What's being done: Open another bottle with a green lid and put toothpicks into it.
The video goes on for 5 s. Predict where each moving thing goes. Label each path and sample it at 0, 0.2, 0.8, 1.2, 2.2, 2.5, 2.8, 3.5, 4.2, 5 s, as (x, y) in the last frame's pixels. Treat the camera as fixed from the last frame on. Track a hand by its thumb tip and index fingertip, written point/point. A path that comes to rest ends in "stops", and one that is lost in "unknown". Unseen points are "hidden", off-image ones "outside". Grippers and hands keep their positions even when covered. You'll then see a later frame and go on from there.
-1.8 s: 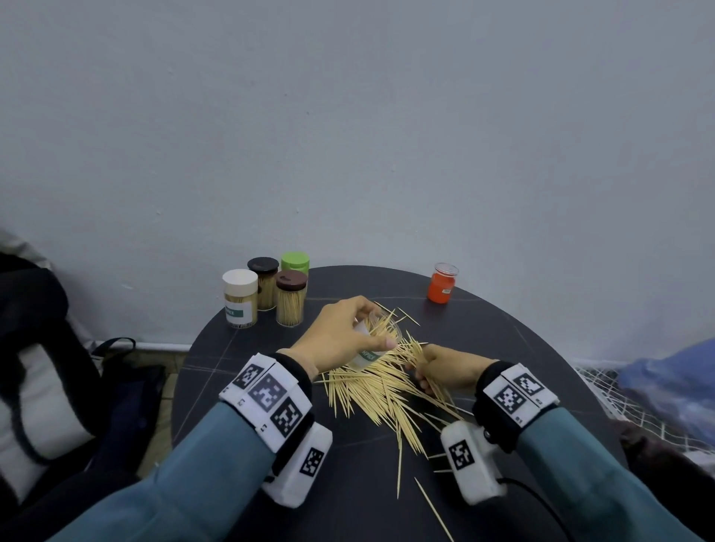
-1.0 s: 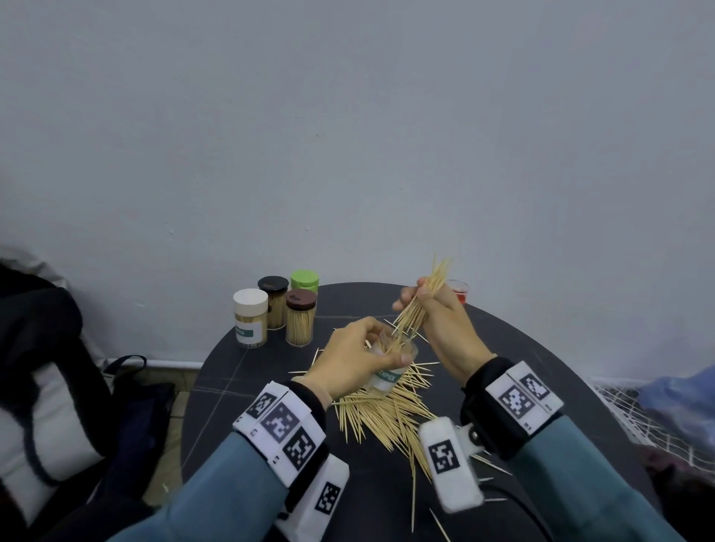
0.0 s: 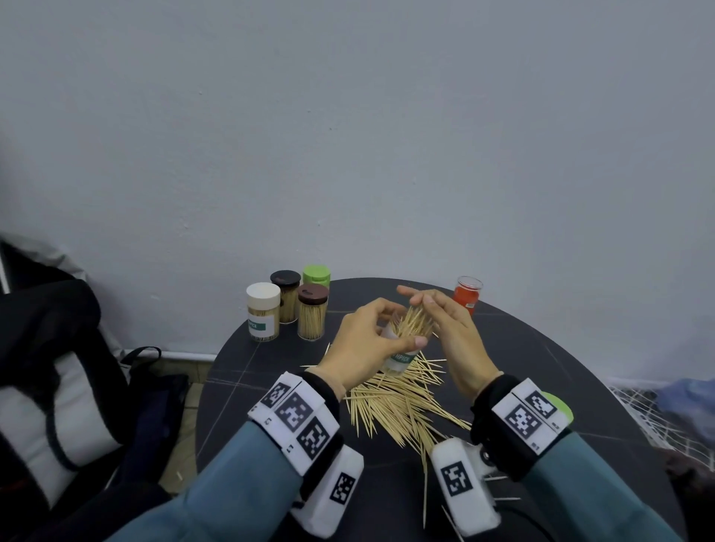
clear toothpick bottle with white and teal label: (399, 346) (389, 337) (388, 326) (388, 328) (390, 333) (389, 333) (388, 333) (369, 297) (366, 298) (359, 303)
left hand: (425, 336)/(407, 304) (418, 334)/(401, 300) (409, 346)/(398, 298) (411, 349)/(401, 304) (412, 354)/(402, 308) (409, 357)/(402, 309) (409, 356)/(402, 309) (388, 301)/(371, 269) (384, 306)/(371, 274) (377, 312)/(364, 274)
right hand: (424, 295)/(408, 307) (421, 300)/(406, 299) (409, 324)/(410, 321) (401, 327)/(400, 323) (406, 328)/(411, 319) (400, 344)/(412, 333) (402, 339)/(411, 329) (425, 339)/(427, 326) (402, 360)/(392, 350) (393, 362)/(401, 349)

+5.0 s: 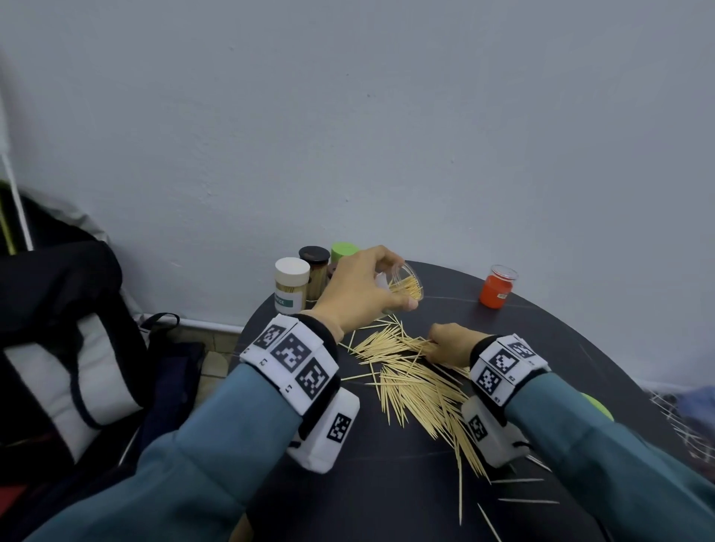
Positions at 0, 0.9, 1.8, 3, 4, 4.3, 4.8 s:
clear toothpick bottle with white and teal label: (399, 287) (402, 297) (416, 324) (409, 324) (399, 319) (400, 321) (382, 314)
bunch of wooden toothpicks: (430, 350) (454, 346) (451, 278) (417, 306) (408, 315) (407, 314) hidden
left hand: (419, 298)/(404, 256) (424, 310)/(410, 269) (442, 322)/(424, 287) (435, 318)/(417, 283) (422, 333)/(413, 291) (421, 332)/(412, 289) (402, 321)/(391, 281)
right hand: (422, 349)/(429, 337) (446, 334)/(438, 344) (452, 262)/(439, 260) (430, 287)/(412, 269) (413, 315)/(417, 310) (417, 306)/(421, 293) (417, 286)/(407, 287)

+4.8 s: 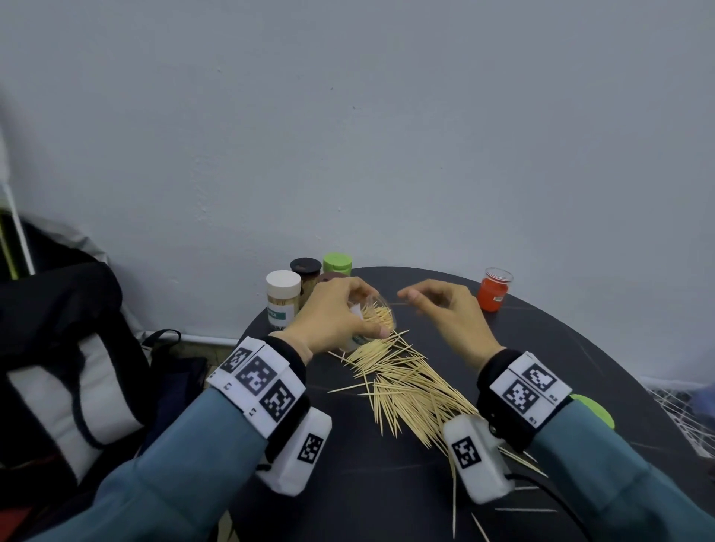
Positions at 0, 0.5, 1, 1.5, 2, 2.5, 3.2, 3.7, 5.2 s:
clear toothpick bottle with white and teal label: (371, 323) (338, 287) (324, 295) (320, 293) (312, 292) (327, 294) (337, 301) (340, 306) (398, 304)
bunch of wooden toothpicks: hidden hidden hidden hidden hidden hidden (388, 372) (387, 365) (422, 261)
left hand: (390, 329)/(379, 290) (354, 295)/(341, 262) (343, 300)/(329, 264) (339, 297)/(325, 260) (333, 296)/(319, 259) (344, 300)/(331, 263) (355, 309)/(341, 270) (358, 316)/(348, 277) (424, 286)/(407, 267)
right hand: (404, 293)/(395, 294) (362, 328)/(368, 316) (346, 362)/(332, 331) (311, 380)/(319, 352) (346, 356)/(343, 355) (383, 355)/(364, 338) (380, 374)/(376, 358) (397, 364)/(386, 358) (423, 239)/(420, 235)

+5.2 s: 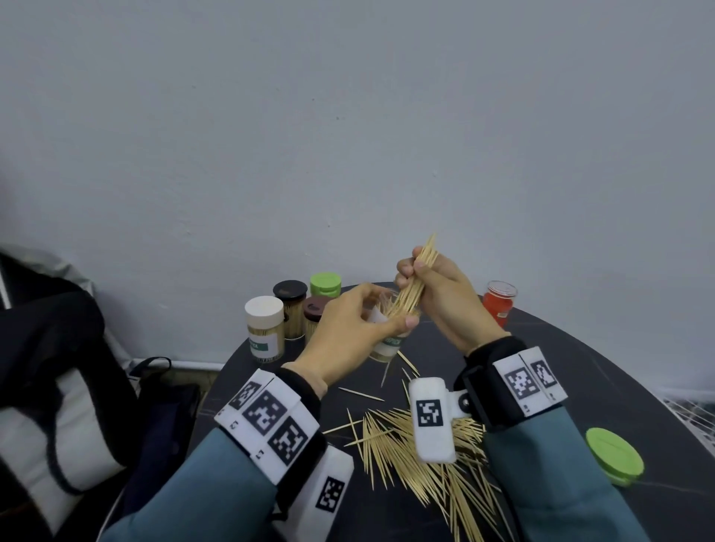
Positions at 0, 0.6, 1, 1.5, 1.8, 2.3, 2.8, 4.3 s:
clear toothpick bottle with white and teal label: (388, 333) (379, 331) (378, 334) (367, 333) (363, 334) (352, 316) (357, 316) (359, 317)
bunch of wooden toothpicks: (413, 283) (394, 296) (388, 300) (372, 300) (373, 301) (362, 303) (363, 309) hidden
left hand: (416, 313)/(397, 290) (403, 304)/(384, 283) (403, 313)/(386, 285) (391, 310)/(371, 287) (390, 313)/(369, 286) (379, 319)/(357, 288) stops
right hand: (413, 258)/(409, 255) (399, 264)/(394, 281) (395, 268)/(370, 279) (381, 279)/(354, 274) (381, 283)/(356, 279) (371, 298)/(371, 295) (373, 315)/(375, 309) (379, 307)/(378, 302)

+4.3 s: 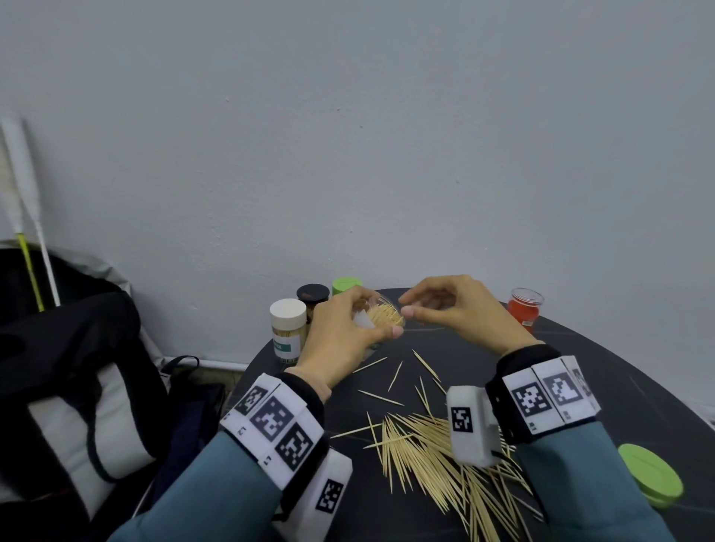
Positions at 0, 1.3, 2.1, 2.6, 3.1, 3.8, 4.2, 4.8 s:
clear toothpick bottle with white and teal label: (379, 321) (388, 331) (379, 325) (354, 311) (340, 307) (348, 313) (357, 320) (362, 326)
left hand: (401, 325)/(382, 295) (412, 343)/(398, 307) (404, 331)/(386, 296) (375, 316)/(357, 283) (360, 313)/(341, 279) (371, 321)/(352, 286) (377, 326)/(359, 289) (383, 334)/(365, 296)
right hand: (399, 312)/(398, 306) (398, 325)/(405, 324) (416, 346)/(421, 337) (388, 364)/(390, 345) (366, 399)/(364, 372) (438, 406)/(426, 407) (447, 448)/(451, 399) (451, 411)/(449, 398)

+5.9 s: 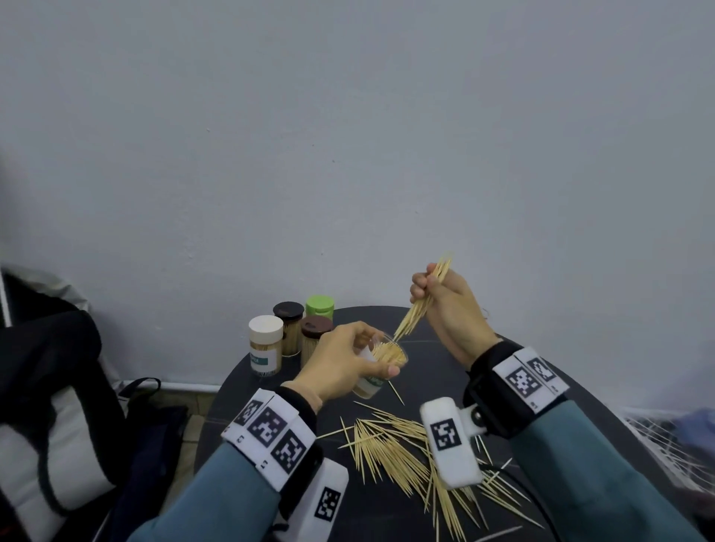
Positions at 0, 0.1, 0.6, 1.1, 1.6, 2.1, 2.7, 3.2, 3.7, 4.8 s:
clear toothpick bottle with white and teal label: (379, 369) (382, 369) (381, 361) (385, 362) (385, 362) (368, 355) (377, 359) (381, 365) (381, 369) (363, 356)
bunch of wooden toothpicks: (422, 302) (410, 313) (398, 327) (399, 335) (398, 340) (376, 331) hidden hidden hidden hidden
left hand: (400, 369)/(386, 335) (404, 368)/(389, 336) (404, 352)/(389, 320) (408, 356)/(396, 323) (408, 361)/(398, 322) (389, 344)/(376, 320) (398, 360)/(389, 323) (403, 375)/(396, 336) (402, 378)/(395, 340) (384, 357)/(371, 323)
right hand: (427, 275)/(422, 271) (417, 283)/(412, 278) (404, 297)/(389, 305) (414, 300)/(385, 310) (409, 312)/(384, 306) (391, 331)/(379, 316) (395, 339)/(399, 327) (401, 342)/(415, 320) (399, 353)/(410, 321) (386, 465)/(403, 409)

